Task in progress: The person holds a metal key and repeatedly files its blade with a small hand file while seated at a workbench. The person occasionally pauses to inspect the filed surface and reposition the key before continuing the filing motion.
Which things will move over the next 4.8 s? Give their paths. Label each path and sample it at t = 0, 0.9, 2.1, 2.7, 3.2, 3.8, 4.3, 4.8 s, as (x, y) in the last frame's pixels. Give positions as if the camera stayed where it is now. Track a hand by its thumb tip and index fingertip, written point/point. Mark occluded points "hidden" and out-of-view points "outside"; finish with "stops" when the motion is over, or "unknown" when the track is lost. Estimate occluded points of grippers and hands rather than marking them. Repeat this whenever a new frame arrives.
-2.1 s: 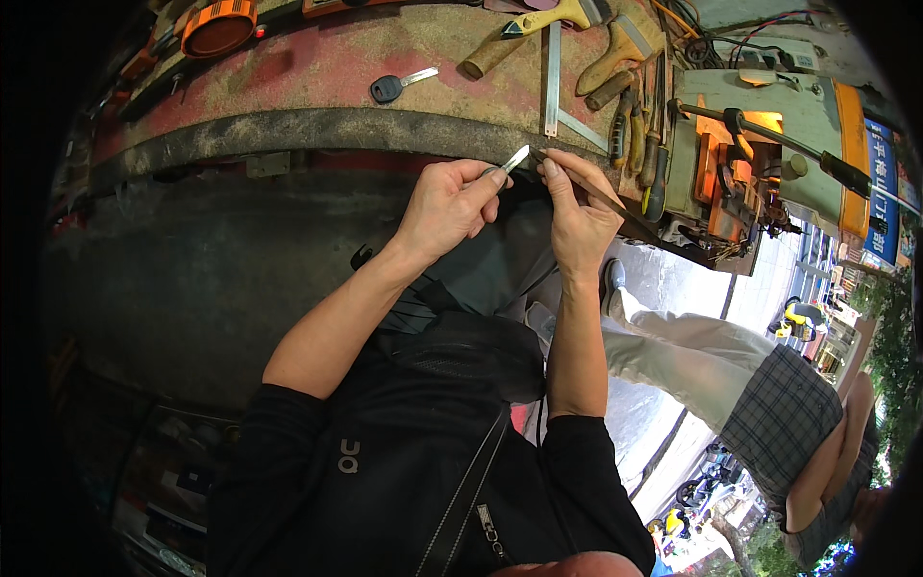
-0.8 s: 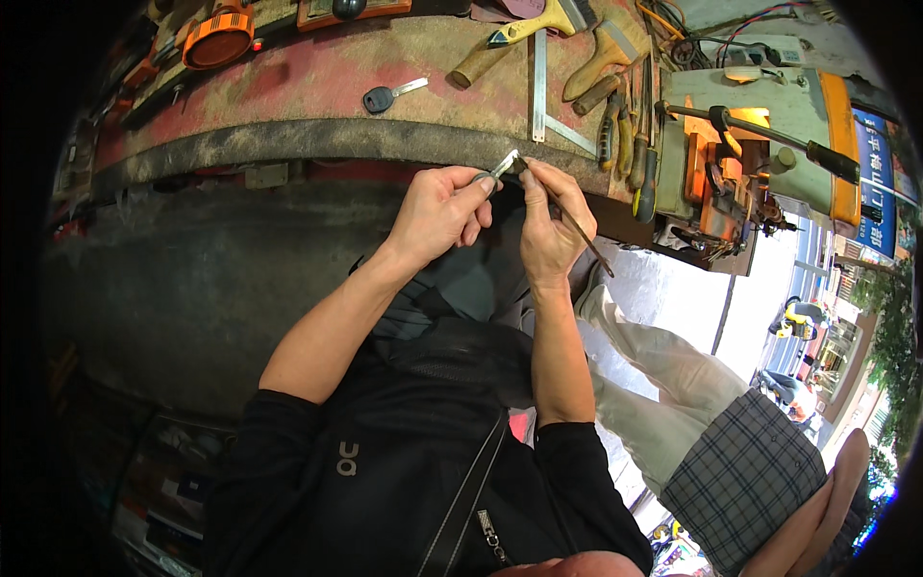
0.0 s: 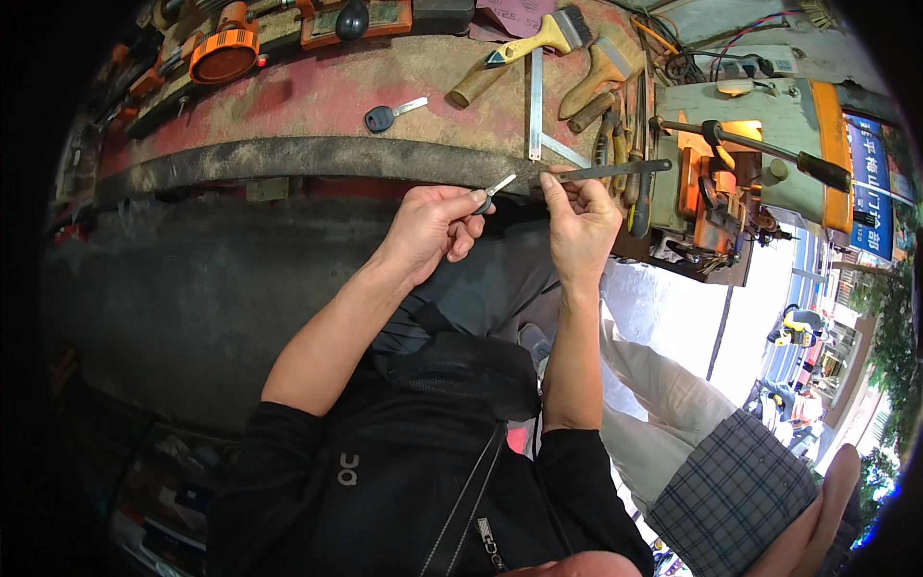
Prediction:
thin flat metal hand file: (604, 172) (600, 152) (562, 154) (590, 143) (603, 145) (585, 160) (617, 158) (626, 160)
right hand: (548, 179)/(553, 174) (541, 165)/(541, 162) (511, 181)/(515, 178) (535, 158)/(539, 154) (548, 159)/(551, 155) (524, 181)/(527, 176) (563, 164)/(562, 163) (572, 160)/(573, 156)

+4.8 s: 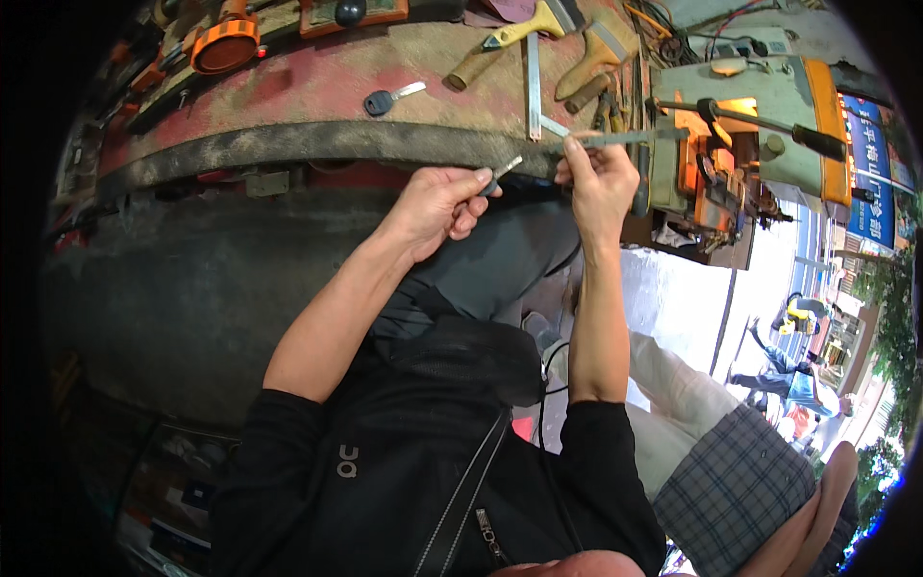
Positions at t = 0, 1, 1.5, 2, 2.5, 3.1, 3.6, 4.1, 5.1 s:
thin flat metal hand file: (623, 138) (567, 132) (598, 118) (573, 132) (577, 113) (559, 120) (616, 152) (594, 186) (582, 201)
right hand: (570, 140)/(571, 136) (511, 159)/(515, 154) (546, 133)/(548, 131) (525, 157)/(526, 152) (535, 138)/(541, 135) (513, 158)/(518, 158) (565, 153)/(564, 151) (552, 165)/(551, 157) (535, 167)/(539, 155)

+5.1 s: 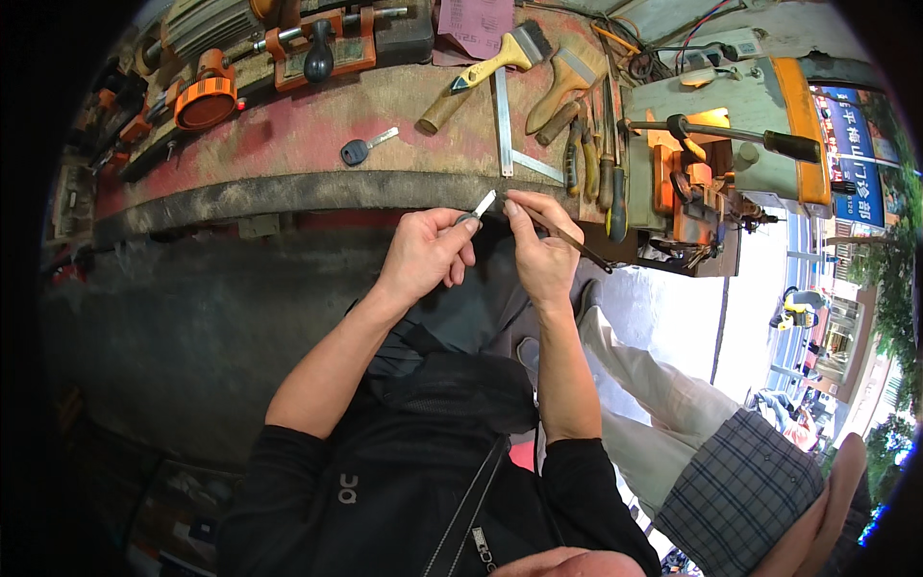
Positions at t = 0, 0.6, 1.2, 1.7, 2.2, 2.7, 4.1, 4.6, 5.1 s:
metal key with black head: (476, 212) (478, 209) (464, 205) (458, 204) (459, 205) (463, 206) (451, 212) stops
thin flat metal hand file: (558, 232) (511, 276) (590, 200) (559, 208) (651, 168) (614, 165) (540, 228) stops
left hand: (473, 222)/(479, 231) (471, 219)/(481, 230) (455, 213)/(464, 222) (451, 209)/(460, 215) (453, 208)/(462, 214) (456, 212)/(465, 218) (444, 213)/(451, 222) stops
right hand: (510, 203)/(514, 190) (487, 226)/(491, 221) (547, 172)/(549, 162) (514, 212)/(508, 212) (617, 137)/(616, 122) (575, 149)/(565, 133) (498, 223)/(495, 213) stops

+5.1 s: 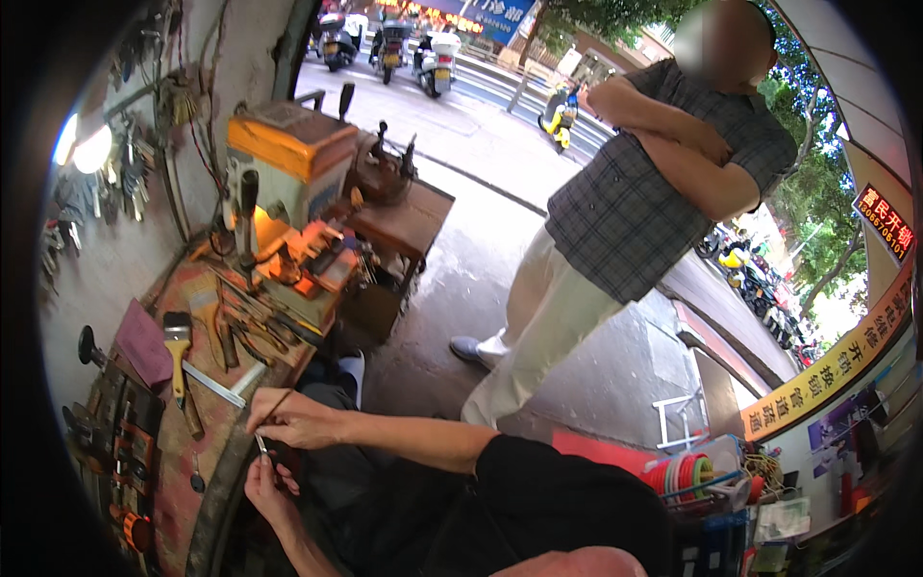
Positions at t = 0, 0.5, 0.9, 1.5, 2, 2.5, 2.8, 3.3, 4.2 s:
thin flat metal hand file: (274, 410) (265, 411) (278, 395) (276, 377) (273, 387) (279, 368) (273, 387) (277, 364) (252, 352)
right hand: (263, 434)/(255, 433) (263, 433)/(255, 428) (265, 418)/(260, 413) (261, 422)/(257, 415) (260, 433)/(257, 427) (259, 412)/(255, 406) (262, 435)/(258, 429) (254, 405)/(256, 400) (249, 397)/(251, 393)

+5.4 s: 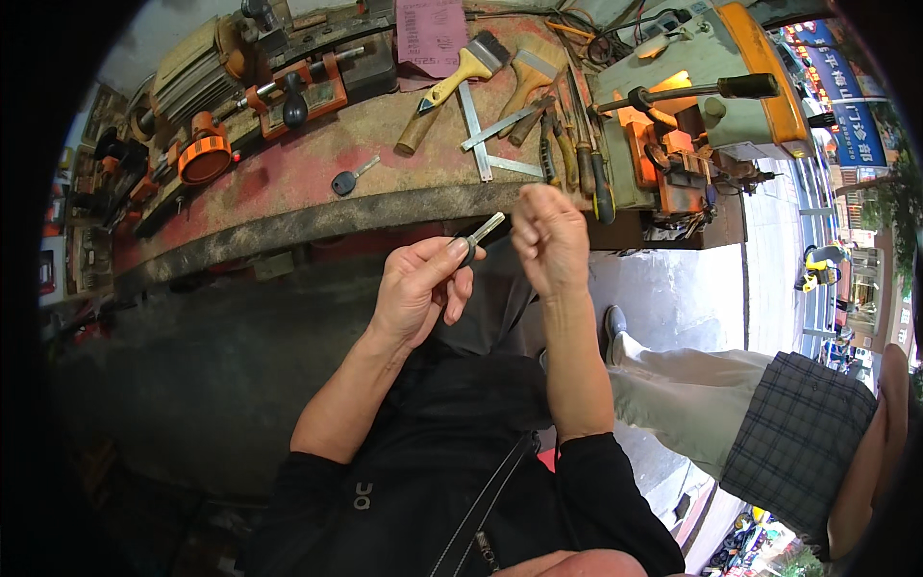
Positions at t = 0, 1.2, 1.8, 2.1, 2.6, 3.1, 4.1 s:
metal key with black head: (477, 238) (493, 281) (479, 279) (483, 278) (500, 289) (483, 268) (479, 273)
left hand: (454, 242)/(477, 255) (490, 260)/(501, 259) (480, 245)/(490, 263) (477, 242)/(488, 250) (474, 265)/(484, 263) (468, 264)/(482, 251) (462, 264)/(479, 257)
right hand: (522, 197)/(506, 190) (497, 298)/(493, 295) (664, 224)/(688, 198) (502, 276)/(493, 279) (514, 280)/(511, 298) (493, 273)/(489, 288) (495, 275)/(484, 293)

